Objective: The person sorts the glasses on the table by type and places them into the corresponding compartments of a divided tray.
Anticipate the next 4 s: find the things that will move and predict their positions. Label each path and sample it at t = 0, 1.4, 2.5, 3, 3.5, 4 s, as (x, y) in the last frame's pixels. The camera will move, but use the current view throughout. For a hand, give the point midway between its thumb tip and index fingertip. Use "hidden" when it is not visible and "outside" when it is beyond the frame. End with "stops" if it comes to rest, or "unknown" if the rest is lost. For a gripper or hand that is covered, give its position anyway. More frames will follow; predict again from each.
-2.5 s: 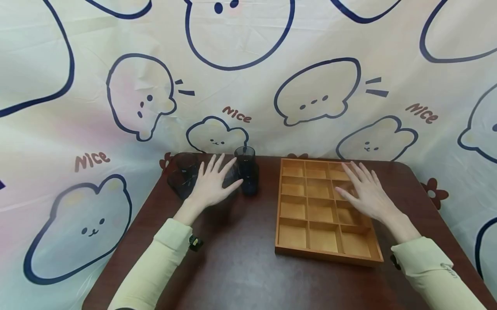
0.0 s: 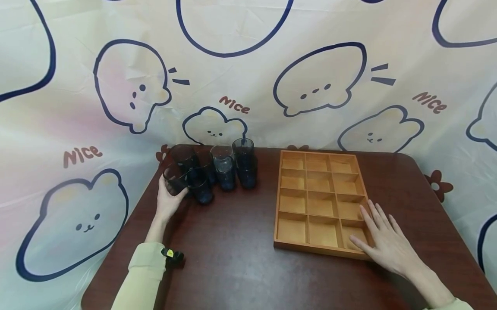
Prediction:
smoky gray glass tumbler: (177, 182) (169, 179) (159, 168) (183, 165) (223, 166) (264, 168)
left hand: (171, 178) (167, 175) (159, 165) (182, 163) (223, 164) (260, 163)
right hand: (351, 220) (350, 228) (356, 229) stops

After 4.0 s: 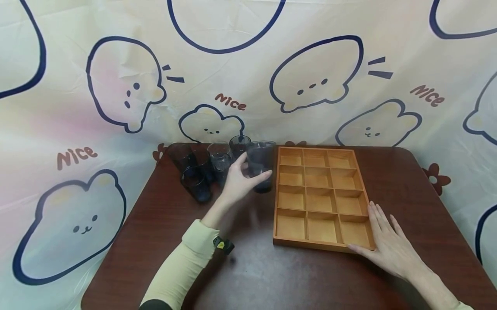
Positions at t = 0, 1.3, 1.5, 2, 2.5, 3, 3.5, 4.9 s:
smoky gray glass tumbler: (261, 165) (292, 147) (294, 144) (294, 143) (297, 147) (292, 149) stops
left hand: (258, 161) (287, 142) (288, 140) (290, 143) (290, 147) (287, 149) (287, 150) (272, 184)

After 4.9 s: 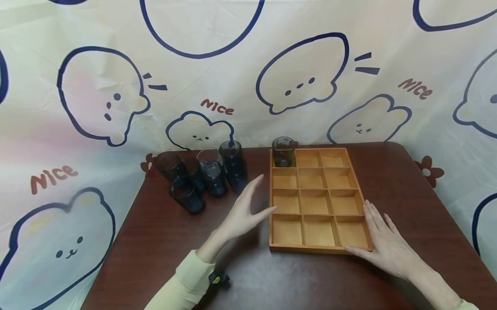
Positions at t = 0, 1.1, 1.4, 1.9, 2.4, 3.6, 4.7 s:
smoky gray glass tumbler: (187, 195) (187, 195) (187, 195) (185, 194) (186, 194) (197, 196) (246, 187)
left hand: (264, 190) (175, 182) (167, 185) (174, 190) (183, 192) (194, 190) (245, 178)

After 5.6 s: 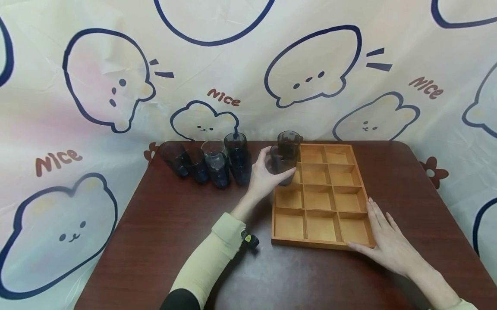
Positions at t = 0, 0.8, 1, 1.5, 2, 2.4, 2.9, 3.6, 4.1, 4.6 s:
left hand: (279, 159) (283, 156) (284, 158) (286, 161) (283, 164) (283, 163) (280, 167) (265, 189) (225, 180) (161, 166)

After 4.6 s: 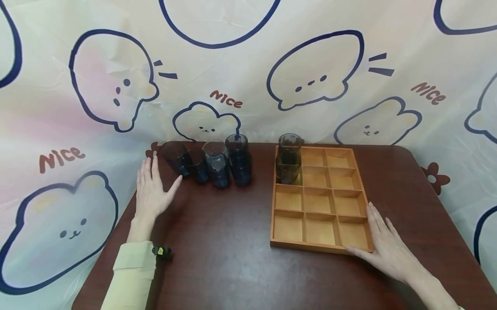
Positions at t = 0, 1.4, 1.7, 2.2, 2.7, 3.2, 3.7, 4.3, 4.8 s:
smoky gray glass tumbler: (178, 159) (178, 159) (177, 159) (177, 158) (173, 159) (169, 159) (167, 163) (179, 163) (214, 171)
left hand: (163, 166) (170, 164) (171, 161) (171, 159) (169, 159) (162, 156) (162, 160) (176, 161) (210, 167)

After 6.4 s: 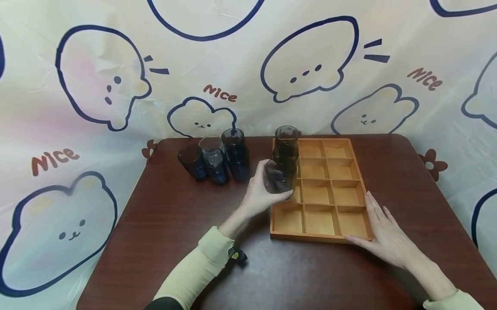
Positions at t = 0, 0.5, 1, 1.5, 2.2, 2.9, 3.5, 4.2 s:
left hand: (279, 178) (281, 181) (282, 183) (282, 185) (282, 186) (272, 184) (206, 169) (180, 165)

